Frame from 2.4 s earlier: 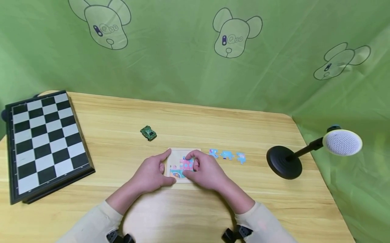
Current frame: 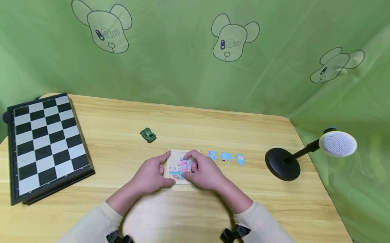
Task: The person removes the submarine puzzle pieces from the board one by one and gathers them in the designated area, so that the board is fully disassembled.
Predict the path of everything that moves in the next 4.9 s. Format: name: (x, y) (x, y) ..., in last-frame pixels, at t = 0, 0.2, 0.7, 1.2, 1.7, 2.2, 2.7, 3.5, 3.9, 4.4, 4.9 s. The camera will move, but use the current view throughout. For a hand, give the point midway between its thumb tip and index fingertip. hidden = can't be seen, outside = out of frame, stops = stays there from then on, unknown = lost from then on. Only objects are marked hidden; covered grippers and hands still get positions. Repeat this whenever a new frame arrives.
pink puzzle piece: (185, 165) (186, 165) (184, 166) (185, 165) (184, 164) (183, 165) (184, 166) (209, 166) (221, 168) (228, 171) (228, 171)
right hand: (193, 167) (194, 167) (191, 167) (196, 167) (195, 165) (194, 164) (195, 165) (220, 167) (233, 169) (239, 172) (239, 171)

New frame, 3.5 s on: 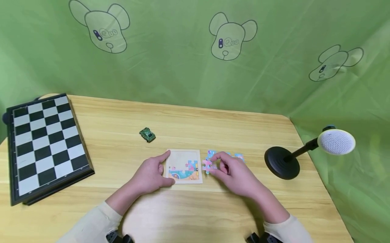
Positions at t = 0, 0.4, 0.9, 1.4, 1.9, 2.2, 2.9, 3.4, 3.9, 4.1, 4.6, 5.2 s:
pink puzzle piece: (208, 165) (220, 167) (227, 170) stops
right hand: (219, 166) (232, 168) (239, 171) (238, 170) (216, 167) (205, 167) (199, 169) (200, 168) (200, 168) (203, 167) (202, 170) (211, 170)

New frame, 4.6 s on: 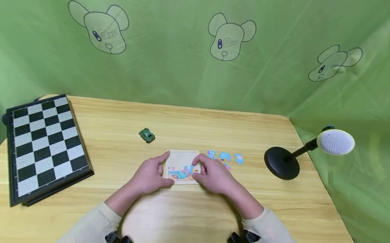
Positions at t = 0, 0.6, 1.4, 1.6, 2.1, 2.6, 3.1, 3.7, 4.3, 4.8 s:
blue and pink puzzle piece: (190, 169) (196, 170) (232, 168) (237, 169) (241, 171) stops
right hand: (202, 170) (210, 171) (245, 168) (248, 170) (253, 172) (250, 170) (221, 166) (193, 169) (187, 171) (188, 172)

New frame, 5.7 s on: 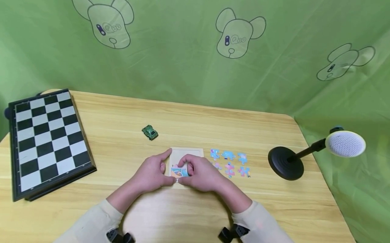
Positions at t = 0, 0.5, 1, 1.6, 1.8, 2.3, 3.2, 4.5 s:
orange and teal corner puzzle piece: (177, 172) (178, 172) (193, 174) (211, 182) (215, 184) (215, 186) hidden hidden
right hand: (188, 173) (189, 174) (205, 175) (223, 183) (227, 185) (226, 187) (205, 174) (200, 173)

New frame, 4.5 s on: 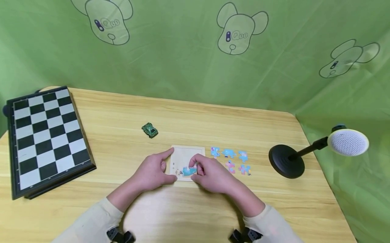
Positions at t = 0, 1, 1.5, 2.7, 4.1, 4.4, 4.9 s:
teal edge puzzle piece: (189, 171) (189, 173) (188, 174) (193, 177) (231, 187) stops
right hand: (200, 172) (200, 172) (196, 176) (202, 179) (239, 190) stops

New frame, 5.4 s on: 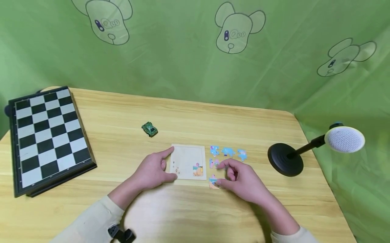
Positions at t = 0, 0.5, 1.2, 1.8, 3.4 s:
right hand: (226, 175) (210, 169) (206, 167) (212, 170) unknown

